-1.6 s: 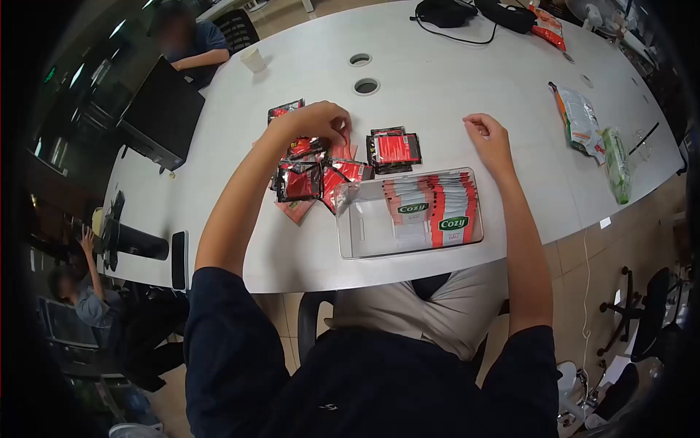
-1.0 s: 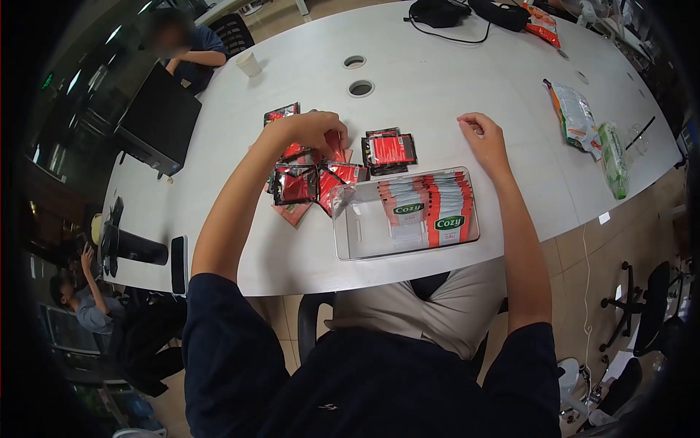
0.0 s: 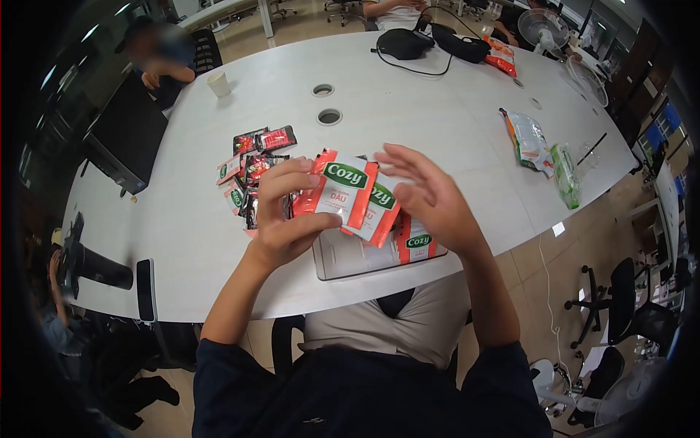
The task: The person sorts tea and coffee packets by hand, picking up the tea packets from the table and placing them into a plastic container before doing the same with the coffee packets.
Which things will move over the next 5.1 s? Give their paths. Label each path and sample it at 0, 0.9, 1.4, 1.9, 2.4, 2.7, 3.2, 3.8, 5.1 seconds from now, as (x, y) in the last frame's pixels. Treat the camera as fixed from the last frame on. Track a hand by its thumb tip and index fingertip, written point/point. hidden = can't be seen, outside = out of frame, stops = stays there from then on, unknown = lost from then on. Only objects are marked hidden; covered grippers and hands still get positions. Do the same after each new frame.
red Cozy tea packet: (341, 188) (354, 191) (425, 237) (418, 243) (419, 240) (421, 240) (420, 238) (412, 242) hidden
red Cozy tea packet: (377, 208) (327, 214) (332, 205) (333, 208) (334, 209) (334, 209) (335, 210) (349, 217) (422, 243)
red Cozy tea packet: (304, 197) (314, 212) (311, 210) (310, 213) (312, 214) (312, 214) (315, 216) (324, 221) (332, 225)
left hand: (332, 216)/(336, 218) (345, 227)/(351, 190) (336, 212)/(340, 188) (338, 215)/(338, 191) (337, 215)/(344, 194) (338, 216)/(344, 196) (338, 216)/(346, 198) (347, 226)/(357, 193) (345, 223)/(357, 207)
right hand: (389, 188)/(386, 156) (371, 198)/(372, 172) (439, 234)/(432, 223) (429, 246)/(428, 224) (426, 251)/(423, 234) (429, 245)/(424, 236) (431, 243)/(426, 233) (425, 241)/(429, 220) (431, 245)/(427, 236)

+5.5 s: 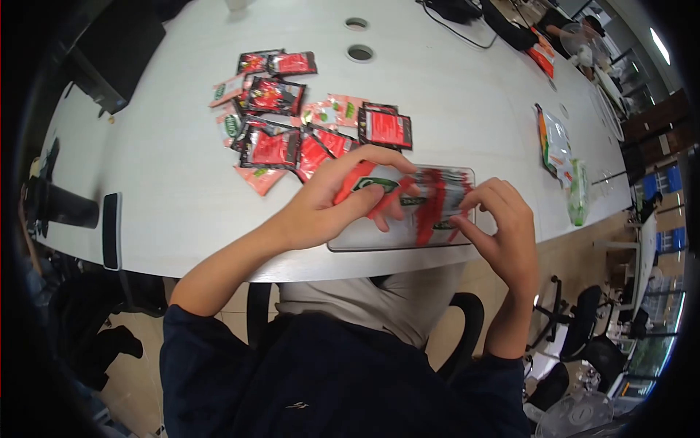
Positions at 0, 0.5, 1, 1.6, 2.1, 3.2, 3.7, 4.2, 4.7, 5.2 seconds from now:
red Cozy tea packet: (366, 184) (408, 188) (455, 226) (447, 231) stops
pink Cozy tea packet: (318, 113) (318, 113) (318, 113) (318, 113) (318, 113) (325, 109) (388, 94) (450, 96) (445, 97) (463, 99)
pink Cozy tea packet: (346, 109) (346, 109) (346, 109) (346, 109) (346, 109) (346, 109) (414, 84) (442, 88) (416, 84) (333, 91)
left hand: (380, 192)/(407, 167) (397, 210)/(398, 134) (392, 195)/(406, 148) (369, 163)/(383, 120) (300, 81)/(308, 78) (328, 104)/(351, 85) (395, 83)/(391, 66) (447, 66)/(433, 82) (442, 107)/(436, 54) (357, 104)/(335, 40)
right hand: (460, 221)/(471, 209) (435, 197)/(439, 176) (464, 232)/(461, 219) (466, 227)/(467, 221) (482, 114)/(474, 120) (437, 114)/(433, 108) (438, 115)/(431, 99) (455, 110)/(458, 90) (453, 119)/(462, 87) (471, 106)/(472, 92)

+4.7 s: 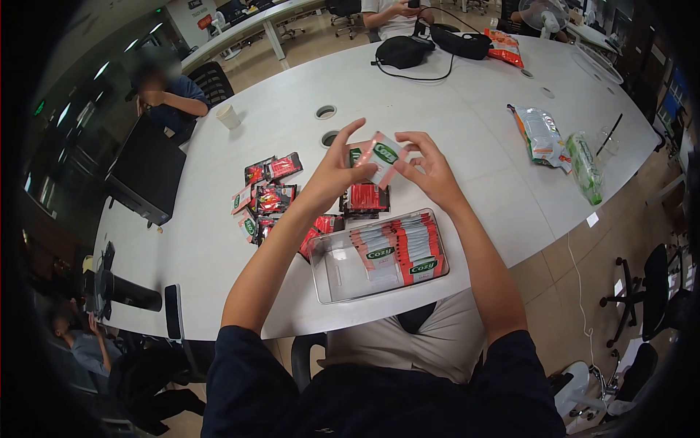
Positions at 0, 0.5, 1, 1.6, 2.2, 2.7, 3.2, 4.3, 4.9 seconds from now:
pink Cozy tea packet: (382, 157) (405, 149) (381, 226) (377, 264) (377, 263) (375, 260) (373, 261) (379, 262) hidden
pink Cozy tea packet: (358, 157) (298, 187) (297, 191) (305, 194) (307, 195) (304, 195) (305, 195) (315, 204) (367, 267)
left hand: (377, 168)/(364, 123) (308, 195)/(281, 153) (294, 204)/(286, 188) (304, 208)/(297, 191) (304, 208)/(297, 191) (302, 209)/(295, 191) (303, 209)/(294, 190) (312, 221)/(298, 192) (356, 277)/(363, 255)
right hand: (395, 171)/(393, 141) (409, 152)/(409, 139) (381, 221)/(368, 204) (384, 264)/(370, 258) (384, 257)/(367, 247) (383, 254)/(365, 245) (382, 264)/(372, 258) (391, 261)/(374, 241) (400, 259)/(401, 249)

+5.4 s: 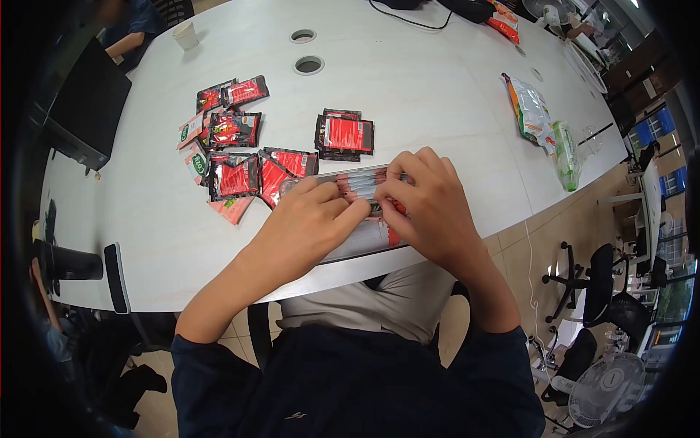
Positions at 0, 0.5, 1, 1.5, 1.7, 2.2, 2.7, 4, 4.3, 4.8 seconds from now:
pink Cozy tea packet: (190, 130) (190, 130) (190, 130) (190, 130) (190, 130) (190, 130) (190, 130) (213, 122) (197, 142) (163, 153)
red and black coffee packet: (234, 176) (234, 176) (234, 176) (234, 176) (234, 176) (234, 176) (236, 176) (300, 127) stops
left hand: (342, 222)/(352, 213) (353, 219)/(362, 207) (360, 214)/(368, 197) (367, 222)/(374, 202) (370, 218)/(379, 198) (362, 223)/(357, 201) (230, 204)/(212, 165) (219, 127)/(222, 108) (198, 145)/(203, 134) (217, 152)/(213, 118)
right hand: (388, 205)/(392, 203) (391, 203)/(391, 199) (401, 193)/(401, 187) (404, 193)/(407, 185) (407, 191)/(409, 183) (401, 158)/(403, 153) (414, 90)/(407, 102) (402, 99)/(399, 111) stops

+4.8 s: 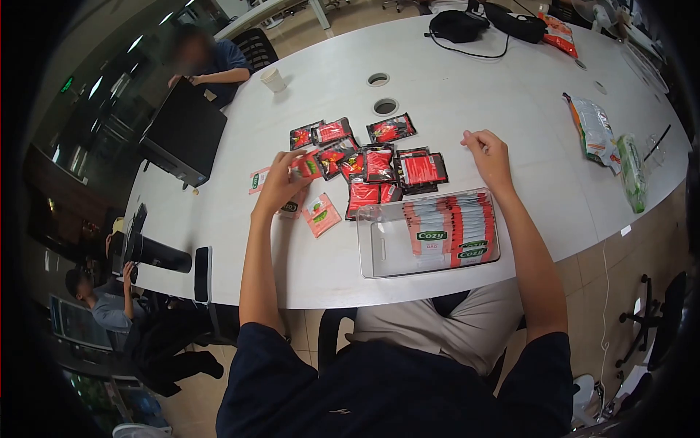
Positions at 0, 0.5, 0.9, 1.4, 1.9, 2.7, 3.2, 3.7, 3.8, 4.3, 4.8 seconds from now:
red Cozy tea packet: (306, 168) (327, 183) (439, 230) (480, 249) stops
pink Cozy tea packet: hidden hidden hidden hidden hidden hidden hidden (282, 194) (284, 195) (264, 202) (278, 185)
left hand: (308, 182)/(304, 154) (316, 192)/(319, 183) (416, 239)/(444, 225) (468, 262)/(496, 240) (471, 253)/(489, 235) (469, 260)/(494, 231) (368, 203)/(372, 181) (298, 201)/(282, 183) (296, 204)/(280, 184) (270, 203)/(269, 182) (274, 181)/(275, 159)

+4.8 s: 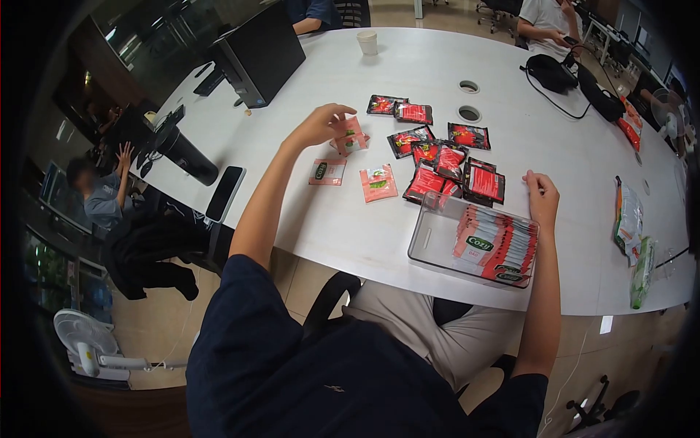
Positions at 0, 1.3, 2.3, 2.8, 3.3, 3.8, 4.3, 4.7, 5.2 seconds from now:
pink Cozy tea packet: (327, 172) (349, 193) stops
pink Cozy tea packet: (348, 138) hidden (335, 144) (321, 173) (321, 173) (321, 173) hidden hidden hidden
pink Cozy tea packet: (355, 134) (355, 134) (355, 134) (355, 134) (353, 137) (322, 152) (323, 180) stops
pink Cozy tea packet: (327, 126) (327, 126) (327, 126) (327, 126) (327, 126) (327, 126) (325, 126) (328, 123) (313, 172)
left hand: (342, 133)/(352, 113) (337, 201)/(357, 172) (322, 139)/(323, 135) (326, 149)/(321, 135) (347, 146)/(351, 124) (314, 165)/(318, 150) (313, 129)/(318, 117) (325, 129)/(325, 102) (307, 185)/(321, 149)

